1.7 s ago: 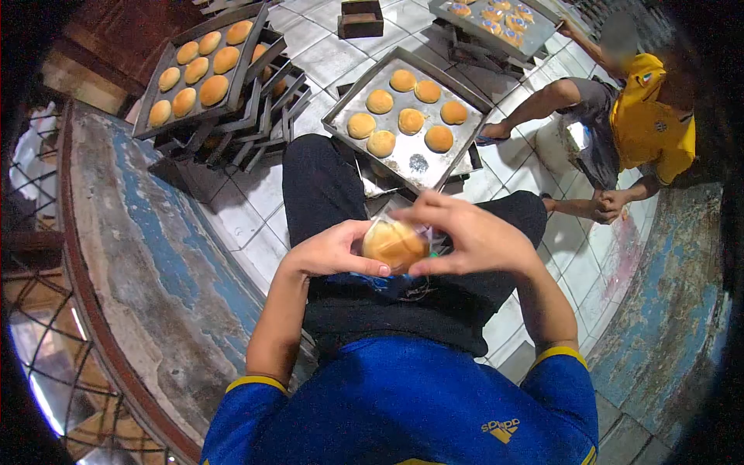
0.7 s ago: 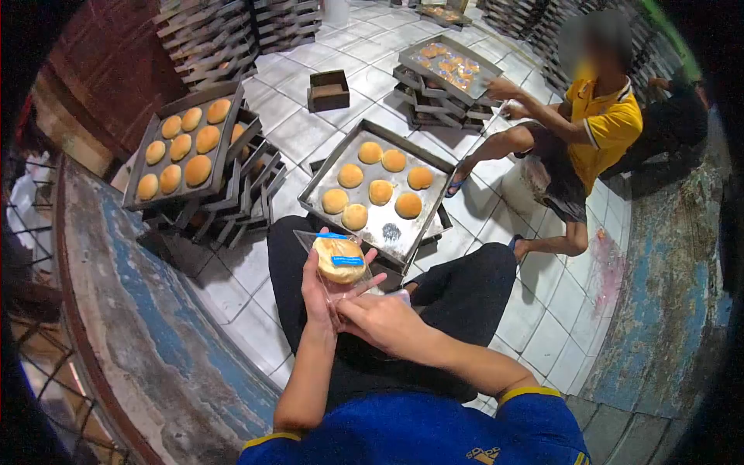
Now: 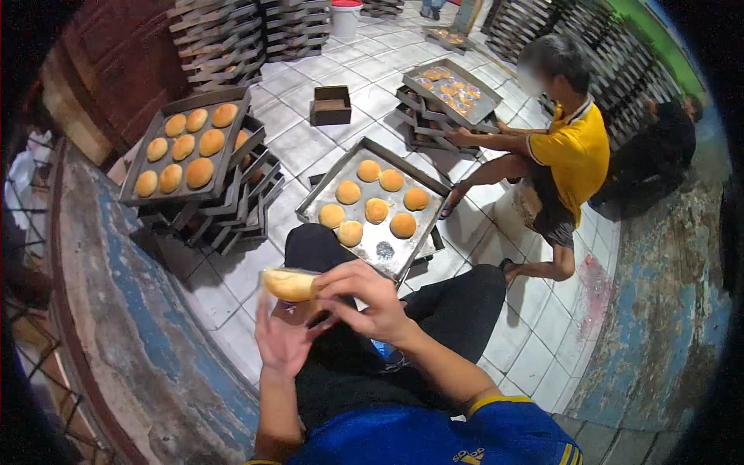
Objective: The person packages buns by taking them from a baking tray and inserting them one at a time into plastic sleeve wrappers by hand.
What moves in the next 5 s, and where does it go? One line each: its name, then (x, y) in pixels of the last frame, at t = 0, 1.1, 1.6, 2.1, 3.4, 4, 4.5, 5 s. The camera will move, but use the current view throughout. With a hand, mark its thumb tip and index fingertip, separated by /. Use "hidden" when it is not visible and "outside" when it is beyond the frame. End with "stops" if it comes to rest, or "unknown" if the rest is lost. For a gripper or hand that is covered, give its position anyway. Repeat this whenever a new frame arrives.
round golden bun: (291, 284) (334, 318) (348, 336) (387, 253) stops
clear plastic wrapper with blue print: (292, 287) (334, 318) (346, 336) (387, 253) stops
round golden bun: (402, 224) (402, 224) (402, 224) (402, 224) (402, 224) (394, 221) (379, 251) (372, 322)
clear plastic wrapper with blue print: hidden hidden hidden hidden (345, 273) (342, 260) (339, 271) (367, 344)
left hand: (257, 296)/(297, 280) (298, 334)/(295, 340) (308, 325)/(296, 320) (305, 322)/(291, 318) (317, 289)/(318, 292) (316, 277)/(313, 275) (326, 283)/(326, 277) (365, 354)/(373, 325)
right hand: (326, 308)/(325, 294) (352, 316)/(356, 315) (370, 321)/(355, 323) (403, 256)/(414, 240) (388, 254)/(405, 248) (386, 223)/(406, 214) (388, 270)/(389, 226) (396, 334)/(389, 299)

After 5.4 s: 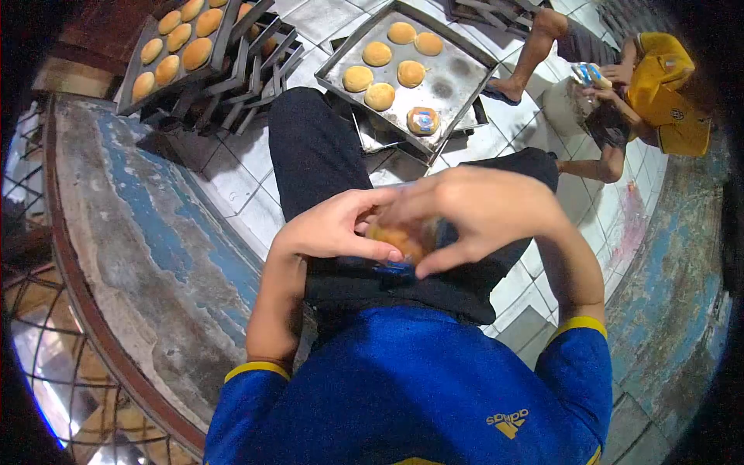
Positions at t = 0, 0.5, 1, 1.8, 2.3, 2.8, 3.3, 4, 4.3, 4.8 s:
round golden bun: (401, 236) (379, 146) (345, 131) (334, 168) (331, 161) (345, 200) (464, 74) stops
clear plastic wrapper with blue print: (401, 242) (380, 155) (348, 149) (340, 165) (336, 164) (347, 202) (464, 75) (464, 69) stops
clear plastic wrapper with blue print: hidden hidden hidden hidden hidden hidden hidden (403, 203) (396, 180) (434, 172)
left hand: (394, 263)/(418, 209) (330, 129)/(372, 115) (299, 117)/(319, 95) (297, 172)/(288, 158) (291, 197)/(285, 201) (308, 201)/(306, 204) (311, 191)/(293, 186) (315, 175)/(302, 166) (374, 205)/(344, 164) (378, 156)/(358, 127)
right hand: (423, 268)/(399, 219) (391, 219)/(375, 200) (356, 267)/(359, 246) (336, 140)/(335, 133) (365, 164)/(370, 160) (369, 187)/(354, 175) (470, 80)/(477, 77) (406, 214)/(419, 215) (414, 208)/(417, 198) (448, 161)/(468, 147)

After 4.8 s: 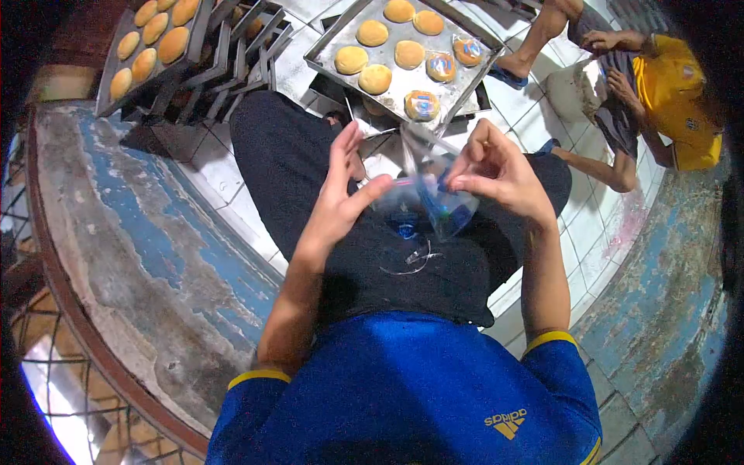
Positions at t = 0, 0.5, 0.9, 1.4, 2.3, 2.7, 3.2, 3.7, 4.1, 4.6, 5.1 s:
round golden bun: (374, 79) (374, 79) (374, 79) (374, 79) (411, 61) (400, 173) (394, 230) (405, 141) (329, 133) (287, 151) (317, 169)
clear plastic wrapper with blue print: (439, 186) (454, 141) (445, 145) (347, 132) (340, 126) (385, 212) (394, 231) (410, 135) (341, 136) (302, 145) (327, 158)
left hand: (375, 167)/(352, 127) (394, 179)/(392, 172) (411, 194)/(401, 161) (316, 133)/(322, 135) (307, 124)/(311, 120) (336, 213)/(363, 170) (396, 271)/(411, 234) (337, 155)/(370, 147) (259, 138)/(297, 98) (209, 174)/(255, 128) (269, 187)/(257, 170)
right hand: (455, 175)/(478, 158) (488, 130)/(483, 118) (498, 130)/(491, 119) (404, 81)/(397, 82) (431, 54)/(414, 32) (421, 201)/(409, 110) (434, 274)/(402, 215) (400, 208)/(395, 197) (334, 251)/(333, 233) (306, 194)/(296, 179) (316, 159)/(318, 151)

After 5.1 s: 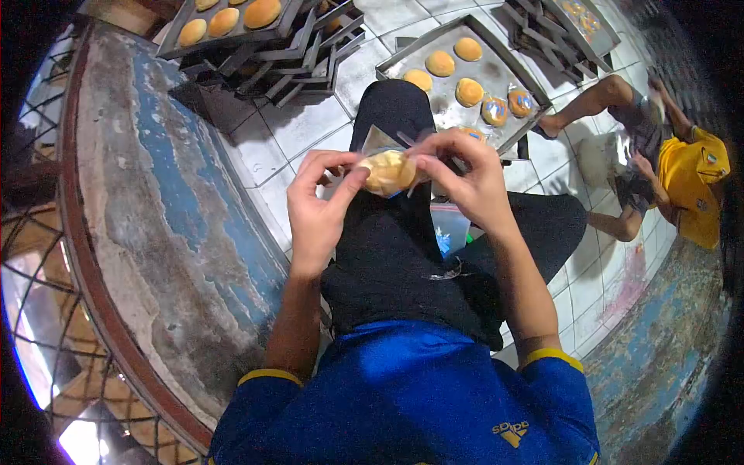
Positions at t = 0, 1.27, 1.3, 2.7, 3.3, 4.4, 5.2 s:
round golden bun: (387, 172) (458, 152) (468, 134) (442, 111) stops
clear plastic wrapper with blue print: (387, 166) (457, 154) (468, 137) (442, 111) stops
round golden bun: (416, 80) (416, 80) (416, 80) (416, 80) (412, 81) (461, 210) (430, 155)
clear plastic wrapper with blue print: hidden hidden hidden (414, 157) (417, 146) (444, 231) (419, 163)
left hand: (360, 172)/(351, 153) (361, 193)/(343, 185) (360, 193)/(342, 185) (391, 149)/(389, 149) (380, 135)/(373, 131) (435, 257)/(452, 208) (394, 133)/(425, 120)
right hand: (420, 159)/(420, 154) (491, 159)/(485, 149) (493, 145)/(492, 133) (487, 132)/(483, 135) (405, 78)/(418, 72) (491, 245)/(493, 187) (428, 270)/(417, 238)

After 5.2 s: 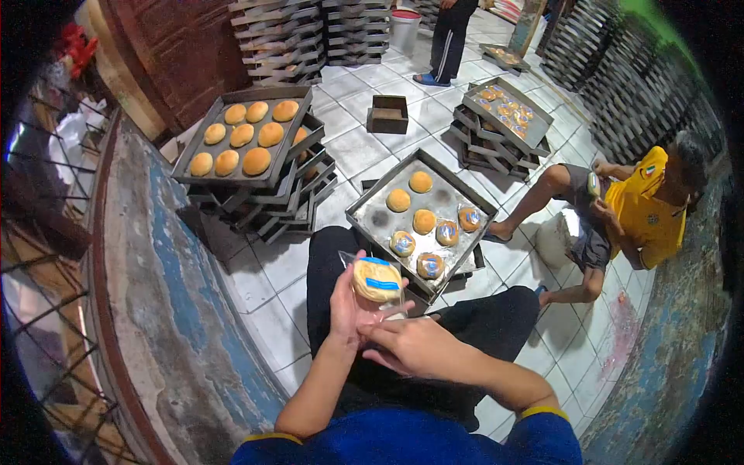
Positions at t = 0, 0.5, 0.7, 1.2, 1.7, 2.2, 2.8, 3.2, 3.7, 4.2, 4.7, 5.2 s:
round golden bun: (377, 279) (337, 271) (336, 276) (357, 302) (357, 295) (362, 326) (379, 220) stops
clear plastic wrapper with blue print: (375, 287) (343, 283) (342, 278) (360, 297) (360, 296) (362, 327) (378, 220) stops
clear plastic wrapper with blue print: hidden hidden hidden hidden hidden hidden hidden hidden (404, 335) (410, 303) (388, 272) (376, 260)
left hand: (348, 266)/(371, 254) (299, 264)/(319, 247) (283, 277)/(326, 260) (326, 298)/(320, 286) (313, 313)/(310, 317) (328, 324)/(323, 323) (330, 313)/(314, 307) (328, 307)/(317, 300) (372, 308)/(365, 296) (398, 311)/(401, 303) (366, 281)/(367, 281) (350, 269)/(346, 266)
right hand: (377, 352)/(367, 332) (375, 380)/(366, 364) (354, 305)/(345, 287) (361, 290)/(360, 283) (379, 300)/(378, 296) (374, 316)/(367, 306) (397, 229)/(405, 211) (412, 325)/(420, 319) (412, 338)/(418, 339) (437, 300)/(433, 305) (438, 260)/(440, 255) (423, 208)/(435, 215)

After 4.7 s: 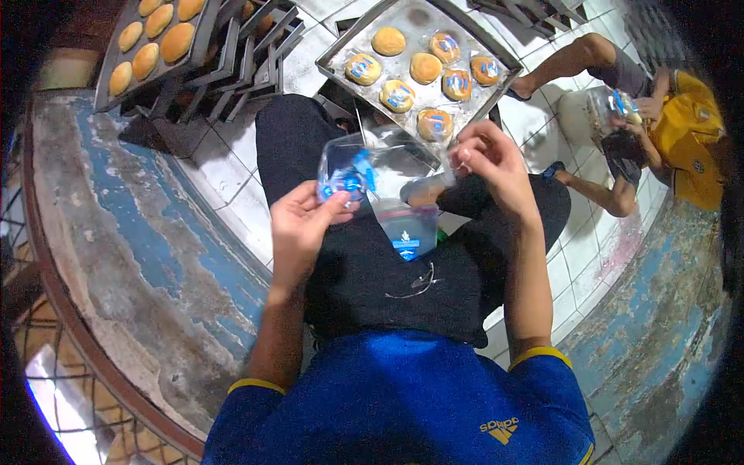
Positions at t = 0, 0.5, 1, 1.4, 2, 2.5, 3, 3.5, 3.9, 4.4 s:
round golden bun: (424, 67) (424, 66) (410, 75) (421, 137) (389, 297) (414, 229) (365, 198) (300, 209) (315, 226) (331, 246)
clear plastic wrapper with blue print: (378, 171) (358, 143) (333, 128) (341, 155) (388, 309) (409, 242) (363, 222) (299, 224) (309, 228) (326, 248)
left hand: (341, 191)/(344, 188) (318, 165)/(313, 159) (314, 158)/(310, 155) (332, 180)/(335, 172) (378, 318)/(400, 271) (376, 228)/(355, 187) (309, 190)/(354, 153) (238, 216)/(298, 182) (280, 242)/(270, 218) (280, 253)/(275, 259)
right hand: (459, 152)/(461, 140) (425, 52)/(440, 61) (412, 63)/(419, 57) (447, 178)/(458, 88) (424, 346)/(411, 289) (444, 267)/(441, 250) (368, 310)/(373, 298) (349, 266)/(344, 254) (344, 230)/(346, 214) (372, 228)/(374, 219)

